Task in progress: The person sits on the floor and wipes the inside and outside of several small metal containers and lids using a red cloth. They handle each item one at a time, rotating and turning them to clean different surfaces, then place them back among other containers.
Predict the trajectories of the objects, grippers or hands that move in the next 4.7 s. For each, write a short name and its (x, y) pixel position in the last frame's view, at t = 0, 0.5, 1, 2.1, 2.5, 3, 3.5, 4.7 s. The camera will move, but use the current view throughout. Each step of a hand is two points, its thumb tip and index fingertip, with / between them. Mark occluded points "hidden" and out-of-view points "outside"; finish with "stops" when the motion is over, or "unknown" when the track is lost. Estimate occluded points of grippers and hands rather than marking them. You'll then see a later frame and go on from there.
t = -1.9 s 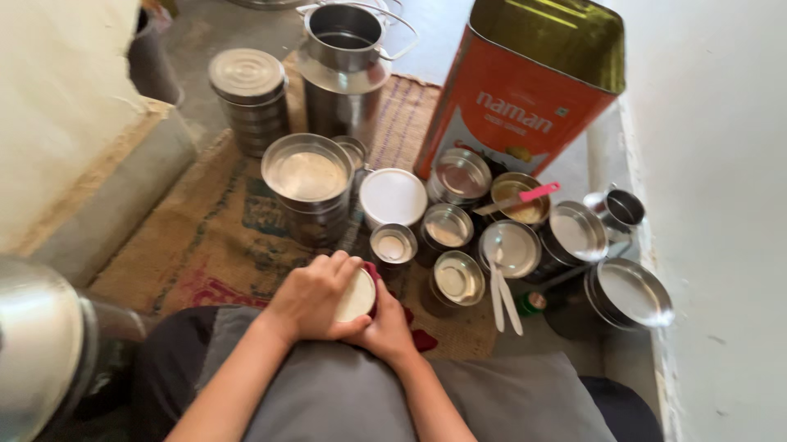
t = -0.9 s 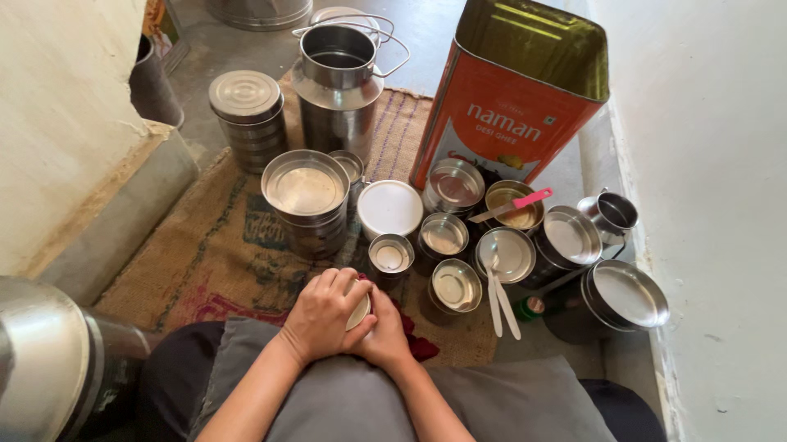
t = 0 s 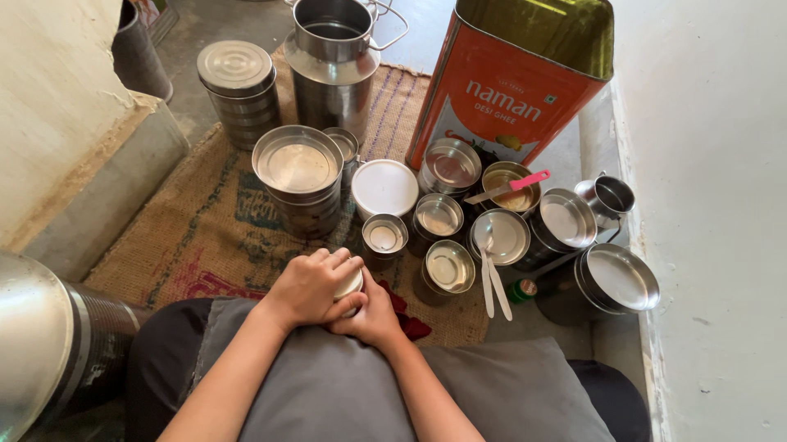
cream plastic lid: (346, 281) (336, 274) (342, 265) (327, 261) (290, 238) (331, 269) (339, 260) (318, 240)
cream patterned plastic jar: hidden (345, 298) (350, 298) (339, 294) (337, 285) (339, 296) (334, 288) (265, 249)
red cloth: (400, 312) (392, 304) (399, 308) (396, 304) (397, 304) (398, 307) (396, 303) (361, 290)
left hand: (364, 298)/(356, 259) (350, 305)/(351, 245) (354, 304)/(352, 245) (346, 272)/(337, 239) (258, 214)/(290, 222) (320, 235)/(332, 224) (339, 302)/(341, 231) (326, 279)/(312, 208)
right hand: (330, 324)/(342, 268) (325, 317)/(344, 257) (326, 321)/(346, 259) (327, 322)/(350, 258) (325, 321)/(348, 261) (325, 323)/(351, 260) (328, 318)/(350, 261) (372, 274)/(382, 250)

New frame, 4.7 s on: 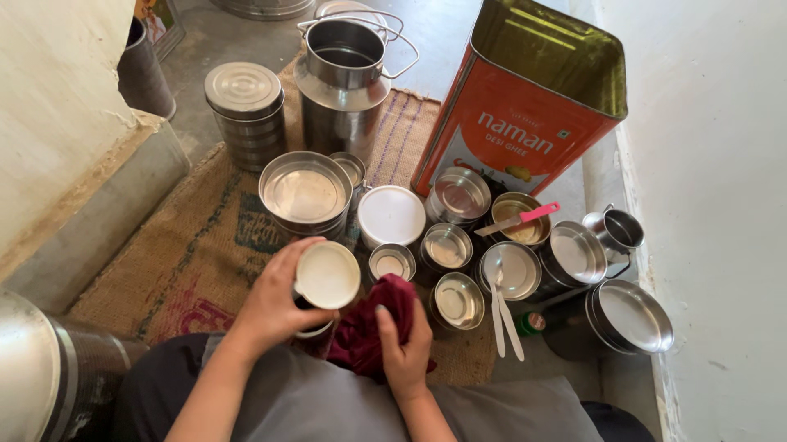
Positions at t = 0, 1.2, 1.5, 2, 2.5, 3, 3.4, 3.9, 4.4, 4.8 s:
cream plastic lid: (327, 274) (340, 292) (349, 318) (347, 317) (346, 289) (330, 290) (327, 303) (328, 289) (320, 286) (307, 297)
cream patterned plastic jar: (315, 329) (315, 329) (315, 329) (315, 329) (315, 329) (315, 329) (315, 329) (315, 329) (315, 329) (311, 370)
red cloth: (371, 328) (371, 327) (373, 327) (374, 331) (362, 330) (363, 326) (358, 313) (355, 341) (350, 332) (378, 342)
left hand: (335, 315)/(322, 240) (350, 336)/(348, 251) (353, 354)/(372, 286) (349, 356)/(362, 276) (320, 287)/(351, 302) (312, 306)/(331, 265) (319, 315)/(341, 270) (324, 309)/(333, 261) (331, 308)/(322, 253) (329, 318)/(305, 261)
right hand: (383, 311)/(393, 285) (362, 351)/(357, 318) (350, 351)/(357, 313) (350, 355)/(351, 329) (340, 363)/(339, 337) (328, 358)/(341, 353) (341, 347)/(352, 342) (341, 364)/(329, 344) (345, 362)/(347, 343) (391, 310)/(406, 284)

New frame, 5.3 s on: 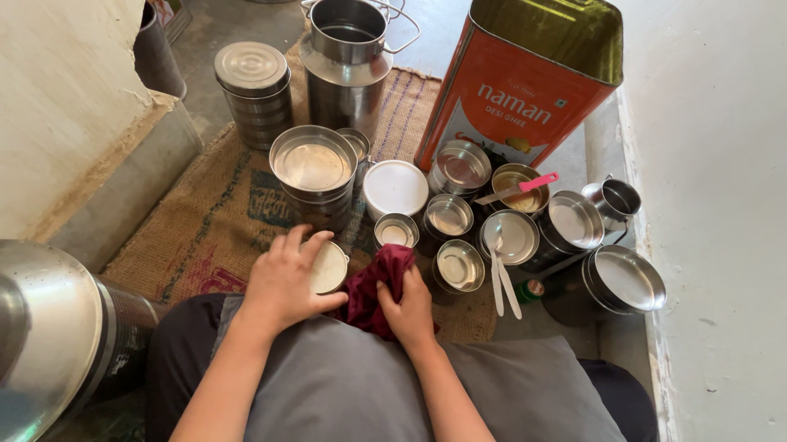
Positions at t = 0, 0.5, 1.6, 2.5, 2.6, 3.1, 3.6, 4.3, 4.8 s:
cream plastic lid: (322, 266) (317, 246) (367, 254) (384, 246) (395, 232) (427, 131) (409, 146) (409, 139) (409, 139)
cream patterned plastic jar: (330, 292) (342, 255) (372, 284) (372, 265) (377, 251) (409, 152) (404, 168) stops
red cloth: (375, 290) (374, 297) (397, 301) stops
ribbed steel canister of red spice: (258, 109) (258, 109) (258, 109) (258, 109) (258, 109) (258, 109) (258, 109) (267, 110) (218, 151)
round steel lid: (250, 66) (250, 66) (250, 66) (250, 66) (250, 66) (250, 66) (250, 66) (260, 71) (202, 107)
left hand: (340, 298)/(327, 229) (343, 270)/(315, 204) (376, 291)/(352, 225) (377, 297)/(328, 204) (367, 283)/(319, 199) (312, 224)/(270, 182) (255, 132)/(219, 107) (283, 116)/(249, 46) (243, 144)/(197, 76)
right hand: (380, 282)/(387, 263) (365, 292)/(399, 271) (352, 301)/(390, 250) (354, 291)/(413, 234) (358, 278)/(425, 219) (386, 170)/(451, 123) (377, 183)/(443, 139) (366, 235)/(428, 199) (358, 243)/(411, 205)

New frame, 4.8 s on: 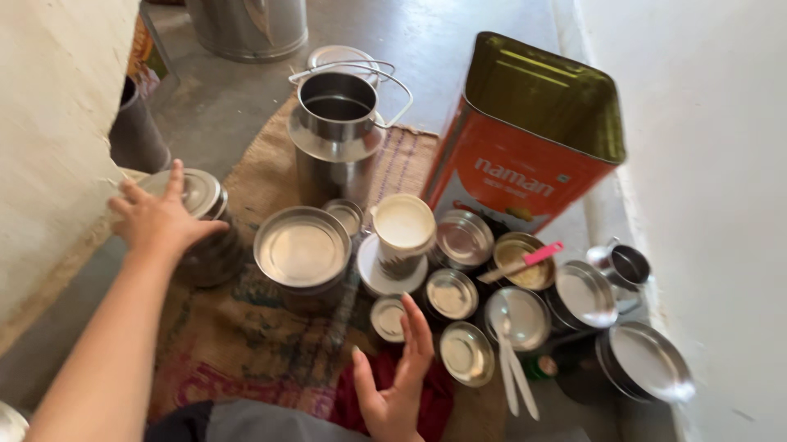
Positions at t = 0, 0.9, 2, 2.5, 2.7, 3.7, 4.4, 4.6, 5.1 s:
ribbed steel canister of red spice: (200, 239) (317, 405) (317, 404) (316, 411) (315, 406) (315, 396) (325, 390) (323, 380) (329, 360)
round steel lid: (182, 196) (306, 376) (303, 382) (303, 390) (302, 385) (303, 375) (311, 374) (310, 356) (318, 328)
steel canister with upturned lid: (304, 262) (304, 262) (318, 259) (309, 260) (294, 242) (280, 202) (279, 212) stops
left hand: (228, 228)/(177, 161) (344, 379)/(256, 293) (343, 294)/(330, 200) (316, 298)/(332, 205) (303, 276)/(314, 186) (314, 214)/(274, 132) (319, 434)/(335, 305) (331, 405)/(330, 288) (335, 373)/(302, 267)
right hand: (357, 354)/(416, 310) (316, 439)/(352, 340) (316, 436)/(354, 333) outside/(363, 327) outside/(356, 329) (306, 440)/(357, 329) (307, 427)/(345, 326) (301, 421)/(357, 316) (311, 405)/(366, 306)

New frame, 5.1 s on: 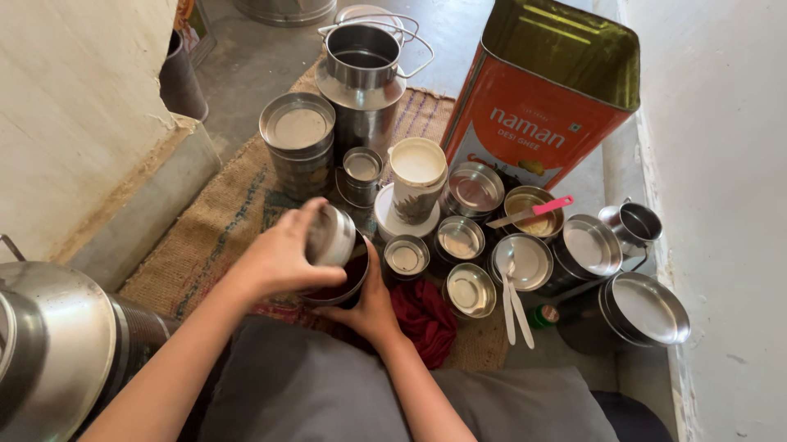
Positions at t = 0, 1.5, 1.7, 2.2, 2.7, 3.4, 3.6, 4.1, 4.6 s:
red cloth: (422, 319) (449, 297) (402, 336) (411, 317) (413, 307) (409, 363) (421, 358) (440, 359) (433, 369)
round steel lid: (327, 237) (391, 309) (396, 301) (401, 307) (404, 309) (403, 289) (419, 289) (431, 300) (417, 315)
left hand: (339, 281)/(316, 194) (368, 283)/(404, 295) (367, 284)/(399, 298) (375, 285)/(412, 293) (386, 289)/(420, 292) (413, 323)/(379, 244) (401, 300)/(384, 249) (430, 339)/(397, 254) (360, 269)/(432, 263)
right hand: (317, 312)/(370, 237) (419, 328)/(418, 284) (416, 348)/(406, 324) (418, 334)/(422, 287) (424, 323)/(427, 274) (408, 348)/(413, 328) (445, 325)/(438, 308) (483, 309)/(458, 294) (467, 309)/(443, 295)

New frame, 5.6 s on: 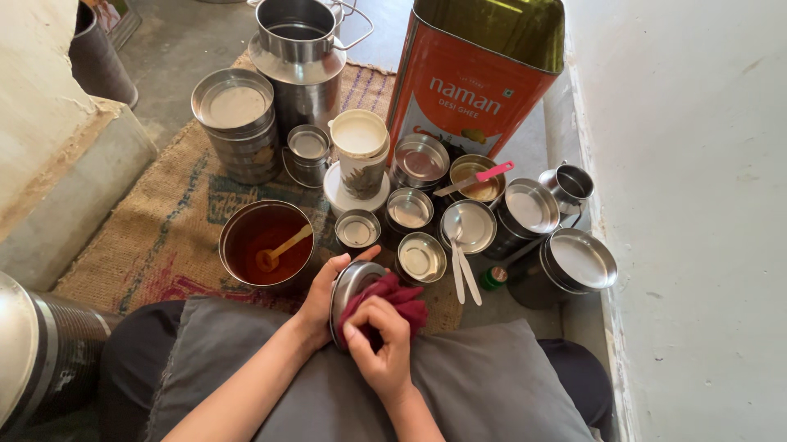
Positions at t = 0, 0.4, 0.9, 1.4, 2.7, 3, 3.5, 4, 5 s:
red cloth: (391, 302) (386, 293) (394, 324) (385, 316) (385, 316) (385, 316) (385, 316) (359, 305) hidden
ribbed steel canister of red spice: (268, 248) (268, 248) (268, 248) (268, 248) (276, 244) (275, 210) (260, 189) (269, 194) (269, 194)
round steel lid: (358, 301) (356, 316) (367, 313) (355, 297) (277, 221) (274, 186) (254, 162) (262, 161) (262, 161)
left hand: (345, 255)/(379, 250) (360, 265)/(380, 252) (365, 335)/(374, 247) (352, 305)/(360, 228) (286, 268)/(202, 176) (292, 234)/(196, 152) (281, 212)/(176, 154) (295, 241)/(246, 250) (414, 242)/(404, 227)
right hand: (349, 330)/(355, 329) (378, 290)/(370, 283) (398, 300)/(388, 306) (333, 355)/(388, 246) (318, 241)/(329, 215) (314, 205)/(321, 182) (292, 196)/(311, 174) (352, 308)/(358, 292) (351, 304)/(355, 281)

